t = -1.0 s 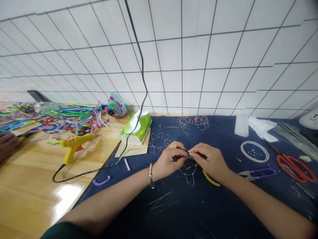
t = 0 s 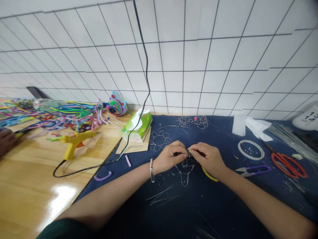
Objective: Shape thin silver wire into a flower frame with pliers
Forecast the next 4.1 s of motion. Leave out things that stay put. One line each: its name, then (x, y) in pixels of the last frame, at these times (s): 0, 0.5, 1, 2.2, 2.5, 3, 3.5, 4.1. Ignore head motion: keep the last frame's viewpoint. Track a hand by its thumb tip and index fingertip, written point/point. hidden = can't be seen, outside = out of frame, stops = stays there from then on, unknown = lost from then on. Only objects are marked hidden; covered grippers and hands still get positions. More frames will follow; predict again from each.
silver wire flower frame: (185, 168) (184, 172) (183, 173) (182, 174) (182, 169) (179, 173) (182, 174) (182, 173)
left hand: (187, 156)/(189, 157) (185, 159)/(187, 161) (185, 159)/(188, 161) (185, 163)/(186, 163) (184, 160)/(184, 159) (182, 162)/(184, 163) (182, 163)/(184, 162) (180, 161)/(184, 162)
right hand: (193, 151)/(189, 151) (193, 155)/(188, 156) (193, 154)/(188, 155) (190, 156)/(187, 155) (192, 155)/(188, 154) (189, 158)/(186, 158) stops

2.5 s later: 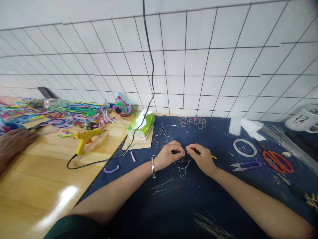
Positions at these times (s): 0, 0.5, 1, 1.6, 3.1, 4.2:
right hand: (191, 150)/(187, 150) (188, 153)/(185, 153) (188, 152)/(186, 152) (189, 152)/(186, 152) (188, 152)/(186, 153) (187, 156)/(184, 157)

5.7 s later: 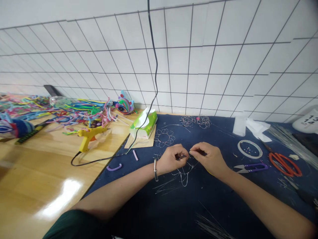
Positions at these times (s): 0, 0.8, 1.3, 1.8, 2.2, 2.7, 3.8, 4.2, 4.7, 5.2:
silver wire flower frame: (183, 169) (182, 169) (185, 165) (183, 165) (183, 161) (186, 158) (186, 160) (183, 158) (179, 157) (179, 157)
left hand: (185, 158)/(188, 158) (186, 159)/(188, 158) (186, 154)/(187, 154) (187, 154)/(187, 156) (185, 151)/(185, 153) (187, 157)/(188, 149) (189, 162)/(186, 159) (182, 157)/(183, 155) (176, 156)/(180, 156) (176, 156)/(180, 157)
right hand: (194, 153)/(192, 153) (193, 153)/(192, 154) (194, 156)/(191, 159) (191, 160)/(192, 163) (193, 156)/(191, 159) (193, 155)/(190, 157) (192, 156)/(189, 159) (189, 155)/(186, 157) (184, 155)/(181, 156) (187, 155)/(182, 156)

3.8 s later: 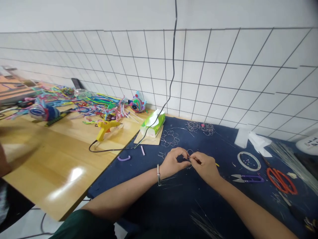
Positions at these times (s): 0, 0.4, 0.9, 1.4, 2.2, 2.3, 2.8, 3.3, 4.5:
silver wire flower frame: (188, 161) (185, 158) (182, 157) (182, 157) (182, 162) (182, 162) (181, 162) (182, 163) (184, 165)
left hand: (190, 163)/(188, 159) (185, 157)/(186, 156) (180, 156)/(183, 157) (179, 156)/(183, 157) (181, 159)/(184, 159) stops
right hand: (194, 158)/(191, 160) (191, 157)/(188, 159) (187, 156)/(184, 157) (189, 157)/(185, 156) (190, 158)/(185, 157) (189, 159)/(185, 158) (189, 160)/(186, 161) stops

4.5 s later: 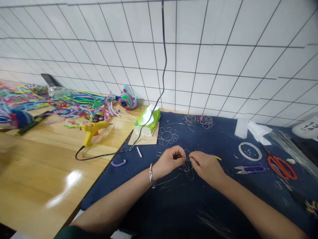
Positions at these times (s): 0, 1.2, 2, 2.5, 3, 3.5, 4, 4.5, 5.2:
silver wire flower frame: (186, 165) (188, 171) (185, 179) (183, 182) (184, 183) (184, 186) (184, 191) stops
left hand: (186, 160)/(185, 158) (183, 162)/(189, 162) (183, 165)/(187, 165) (181, 168)/(186, 167) (185, 171)/(188, 169) (183, 174)/(186, 173) (184, 178)/(187, 177) stops
right hand: (193, 158)/(191, 160) (194, 156)/(189, 156) (192, 163)/(185, 159) (190, 167)/(182, 168) (191, 165)/(185, 166) (188, 169)/(185, 171) (189, 173)/(185, 177) stops

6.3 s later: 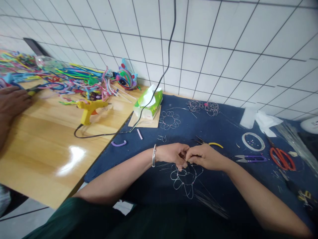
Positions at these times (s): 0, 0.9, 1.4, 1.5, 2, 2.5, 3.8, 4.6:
silver wire flower frame: (186, 179) (188, 169) (187, 156) stops
left hand: (187, 168)/(188, 160) (191, 159)/(194, 159) (192, 146)/(192, 144) (192, 146)/(191, 144) (192, 148)/(191, 147) (192, 145)/(190, 146) (191, 144)/(189, 144) (192, 147)/(190, 144)
right hand: (190, 161)/(188, 163) (193, 150)/(190, 153) (198, 140)/(195, 139) (199, 140)/(196, 138) (198, 142)/(195, 140) stops

